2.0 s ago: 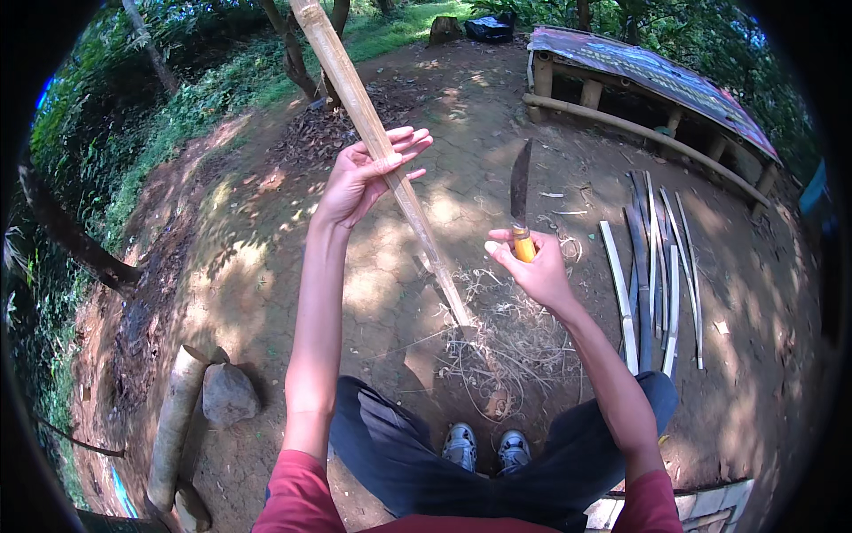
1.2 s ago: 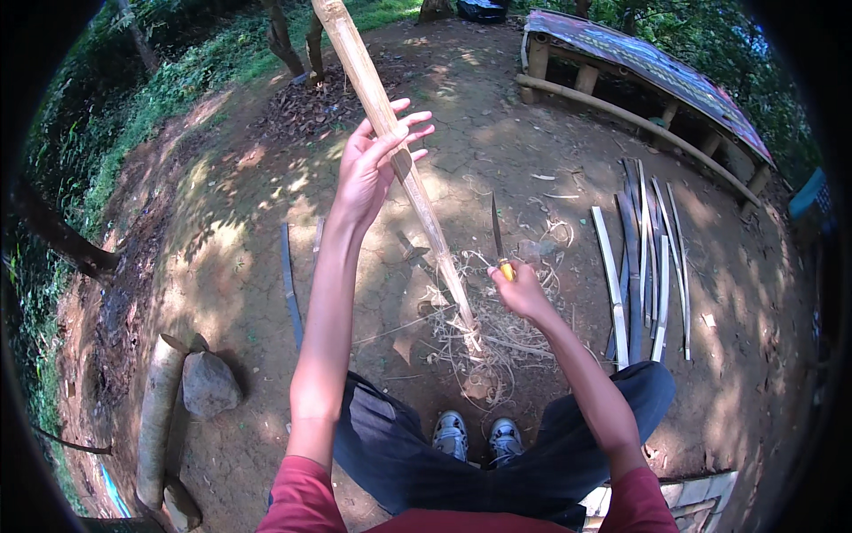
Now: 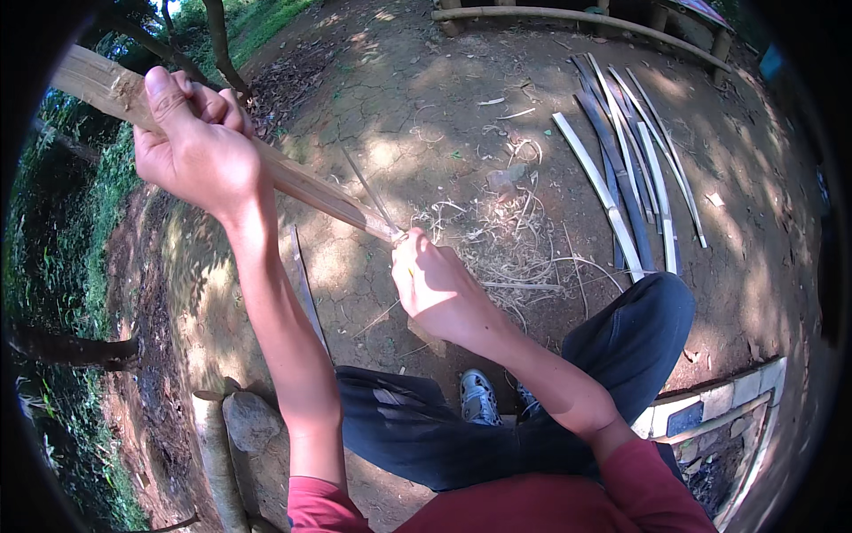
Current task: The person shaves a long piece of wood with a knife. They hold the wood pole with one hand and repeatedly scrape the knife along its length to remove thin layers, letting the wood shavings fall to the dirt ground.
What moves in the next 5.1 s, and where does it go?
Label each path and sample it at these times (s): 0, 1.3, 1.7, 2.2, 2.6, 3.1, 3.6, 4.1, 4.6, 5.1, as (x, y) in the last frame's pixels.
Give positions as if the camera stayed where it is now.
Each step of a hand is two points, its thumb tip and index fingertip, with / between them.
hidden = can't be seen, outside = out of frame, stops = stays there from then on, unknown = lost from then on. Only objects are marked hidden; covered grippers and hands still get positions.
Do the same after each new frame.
long tan bamboo strip: (300, 184) (342, 197) (323, 190) (335, 179) (337, 171) (347, 176) (369, 172) (349, 200) (334, 216) (307, 237)
knife with yellow handle: (383, 213) (426, 247) (423, 218) (449, 251) (406, 209) (426, 234) (443, 248) (418, 249) (435, 267) (412, 263)
left hand: (154, 73)/(197, 91) (136, 81)/(188, 115) (142, 86)/(178, 120) (127, 76)/(177, 119) (156, 49)/(185, 100) (164, 66)/(182, 102) (201, 28)/(220, 82) (140, 77)/(174, 144) (117, 111)/(151, 170) (90, 182)/(139, 204)
right hand: (402, 265)/(405, 259) (437, 287)/(445, 280) (439, 257)/(445, 247) (460, 280)/(467, 278) (424, 258)/(433, 251) (444, 280)/(456, 276) (443, 281)/(455, 281) (437, 291)/(443, 282) (439, 296)/(449, 295) (425, 301)/(433, 295)

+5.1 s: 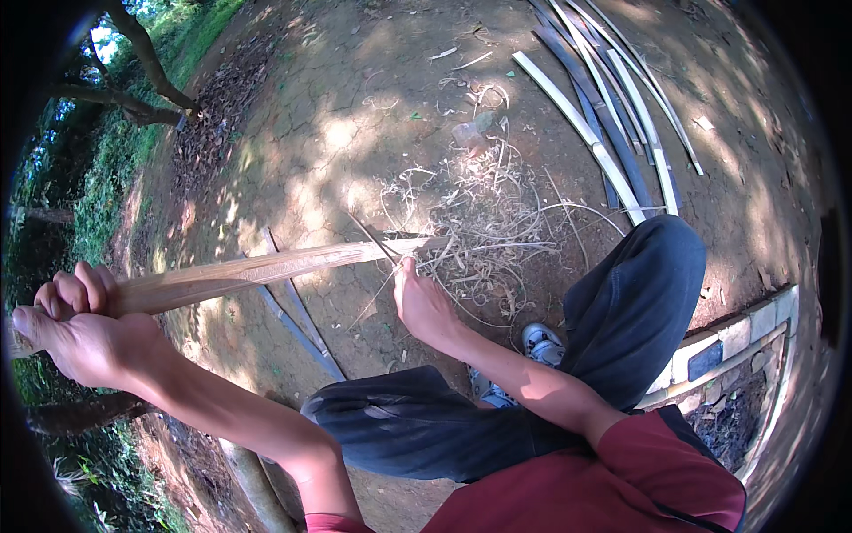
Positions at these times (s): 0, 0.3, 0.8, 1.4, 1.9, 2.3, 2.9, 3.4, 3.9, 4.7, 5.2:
long tan bamboo strip: (233, 274) (230, 286) (232, 283) (244, 263) (246, 249) (234, 251) (225, 259) (217, 265) (210, 267) (211, 265) (212, 254)
knife with yellow handle: (382, 248) (377, 249) (370, 250) (402, 245) (400, 243) (374, 245) (380, 251) (380, 251) (399, 253) (395, 250) (414, 244)
right hand: (404, 287)/(413, 278) (400, 283)/(408, 273) (396, 281)/(400, 283) (420, 280)/(423, 279) (423, 273)/(428, 268) (402, 280)/(409, 266) (405, 286)/(407, 262) (402, 291)/(410, 280) (412, 283)/(424, 276) (415, 280)/(421, 270) (427, 274)/(437, 263)

